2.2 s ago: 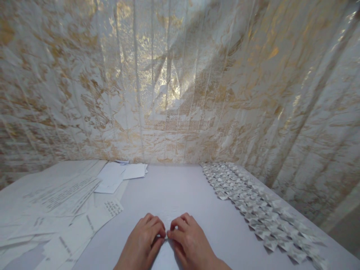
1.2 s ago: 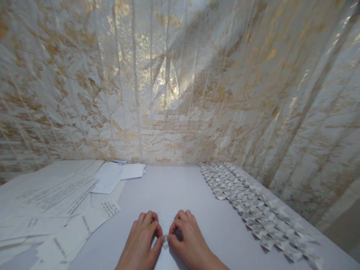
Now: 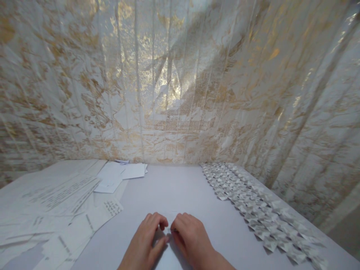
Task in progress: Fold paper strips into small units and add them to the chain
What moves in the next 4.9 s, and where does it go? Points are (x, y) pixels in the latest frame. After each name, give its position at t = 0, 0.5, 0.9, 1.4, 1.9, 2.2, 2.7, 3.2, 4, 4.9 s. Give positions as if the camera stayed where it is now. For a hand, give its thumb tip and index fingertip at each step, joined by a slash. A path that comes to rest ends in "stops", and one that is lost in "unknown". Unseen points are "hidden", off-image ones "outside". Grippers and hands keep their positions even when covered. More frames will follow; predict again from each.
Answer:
small folded paper unit: (168, 233) (168, 238) (170, 236) (170, 233) (168, 240) (167, 242) (170, 223) (172, 233) (172, 227) (171, 229)
left hand: (165, 236)/(167, 235) (161, 242)/(166, 242) (167, 234)/(167, 240) (165, 233)/(168, 231) (165, 245)/(167, 240) (164, 244)/(165, 245) (163, 220)/(164, 226) (171, 237)/(168, 238) (167, 230)/(173, 228) (166, 228)/(172, 227)
right hand: (174, 232)/(170, 236) (175, 239)/(171, 241) (174, 234)/(173, 239) (177, 233)/(173, 229) (175, 239)/(171, 237) (171, 244)/(168, 242) (177, 224)/(177, 227) (172, 237)/(171, 239) (176, 226)/(173, 225) (179, 236)/(171, 228)

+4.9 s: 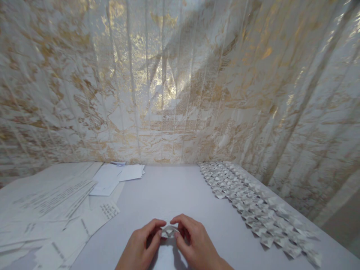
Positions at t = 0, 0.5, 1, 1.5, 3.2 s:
left hand: (164, 229)/(170, 228) (163, 235)/(168, 225) (164, 235)/(167, 227) (164, 238)/(167, 228) (155, 243)/(164, 228)
right hand: (177, 237)/(169, 229) (175, 241)/(167, 228) (175, 237)/(169, 224) (179, 242)/(170, 225) (214, 200)/(208, 200)

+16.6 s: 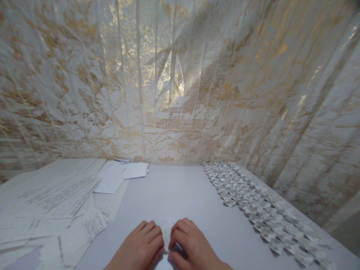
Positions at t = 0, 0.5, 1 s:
left hand: (159, 245)/(160, 253) (161, 235)/(163, 242) (160, 234)/(164, 241)
right hand: (172, 257)/(168, 251) (174, 263)/(168, 256) (167, 262)/(169, 255)

